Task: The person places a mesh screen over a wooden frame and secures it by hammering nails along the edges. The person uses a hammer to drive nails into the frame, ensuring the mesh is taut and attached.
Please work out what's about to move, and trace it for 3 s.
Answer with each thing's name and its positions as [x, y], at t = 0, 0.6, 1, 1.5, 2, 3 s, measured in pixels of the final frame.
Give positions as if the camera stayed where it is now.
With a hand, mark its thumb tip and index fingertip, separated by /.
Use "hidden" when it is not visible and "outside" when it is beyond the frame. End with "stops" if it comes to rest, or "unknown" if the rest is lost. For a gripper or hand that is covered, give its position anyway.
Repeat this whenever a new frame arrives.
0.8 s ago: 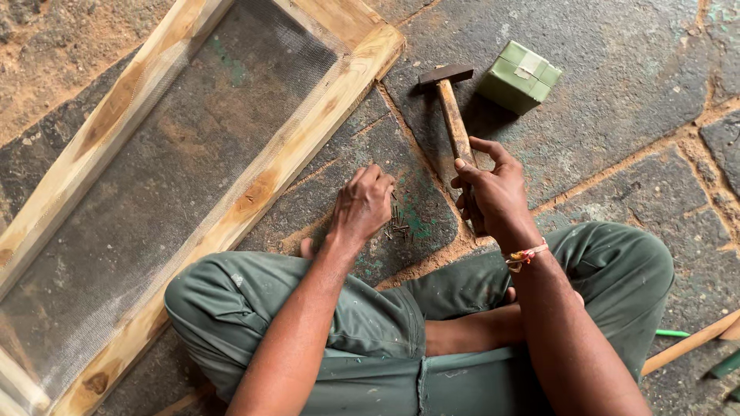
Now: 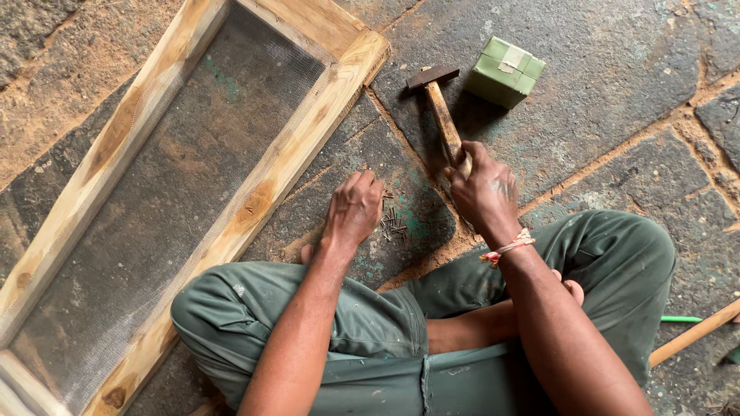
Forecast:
small metal nails: hidden [404, 164] [401, 160] [367, 152] [271, 130] [273, 139]
left hand: [375, 182]/[378, 189] [404, 170]/[396, 148] [400, 167]/[402, 148] [363, 151]/[370, 135] [288, 118]/[287, 115] [283, 127]/[284, 124]
right hand: [448, 167]/[463, 146] [415, 175]/[411, 160] [418, 172]/[412, 156] [421, 166]/[417, 150] [429, 162]/[429, 151] [440, 163]/[452, 147]

